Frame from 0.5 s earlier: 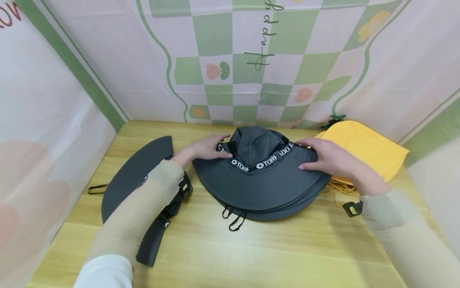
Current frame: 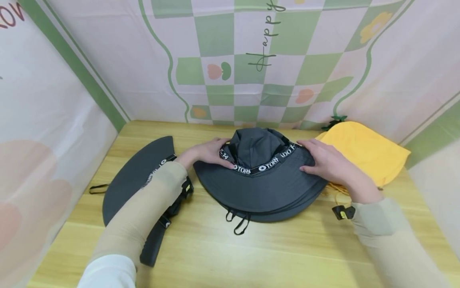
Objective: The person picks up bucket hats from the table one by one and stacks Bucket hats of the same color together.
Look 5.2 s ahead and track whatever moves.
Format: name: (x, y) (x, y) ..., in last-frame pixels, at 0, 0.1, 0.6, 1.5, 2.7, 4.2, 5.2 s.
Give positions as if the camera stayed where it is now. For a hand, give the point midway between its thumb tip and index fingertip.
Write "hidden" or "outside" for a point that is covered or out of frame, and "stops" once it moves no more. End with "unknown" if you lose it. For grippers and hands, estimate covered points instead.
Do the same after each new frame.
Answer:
dark gray bucket hat with lettered band: (141, 178) (141, 178) (141, 178) (141, 178) (148, 197) (200, 186) (244, 176)
left hand: (243, 151) (243, 151) (245, 152) (227, 149) (197, 178) (222, 155) (248, 139)

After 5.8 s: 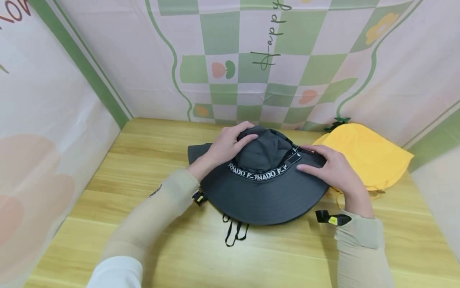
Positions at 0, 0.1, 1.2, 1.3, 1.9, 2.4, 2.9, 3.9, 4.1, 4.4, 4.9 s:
dark gray bucket hat with lettered band: (260, 176) (262, 176) (253, 177) (250, 177) (234, 173) (224, 172) (225, 172) (210, 166) (203, 164) (198, 161) hidden
dark gray bucket hat with cord: hidden hidden hidden hidden (249, 218) (238, 217) (238, 217) (219, 208) (211, 206) (206, 203) hidden
left hand: (267, 133) (269, 132) (237, 155) (235, 156) (221, 154) (211, 153) (212, 152) (206, 154) (199, 152) (194, 150) unknown
right hand: (308, 156) (308, 158) (300, 157) (298, 157) (282, 157) (270, 169) (273, 173) (257, 169) (250, 168) (242, 167) unknown

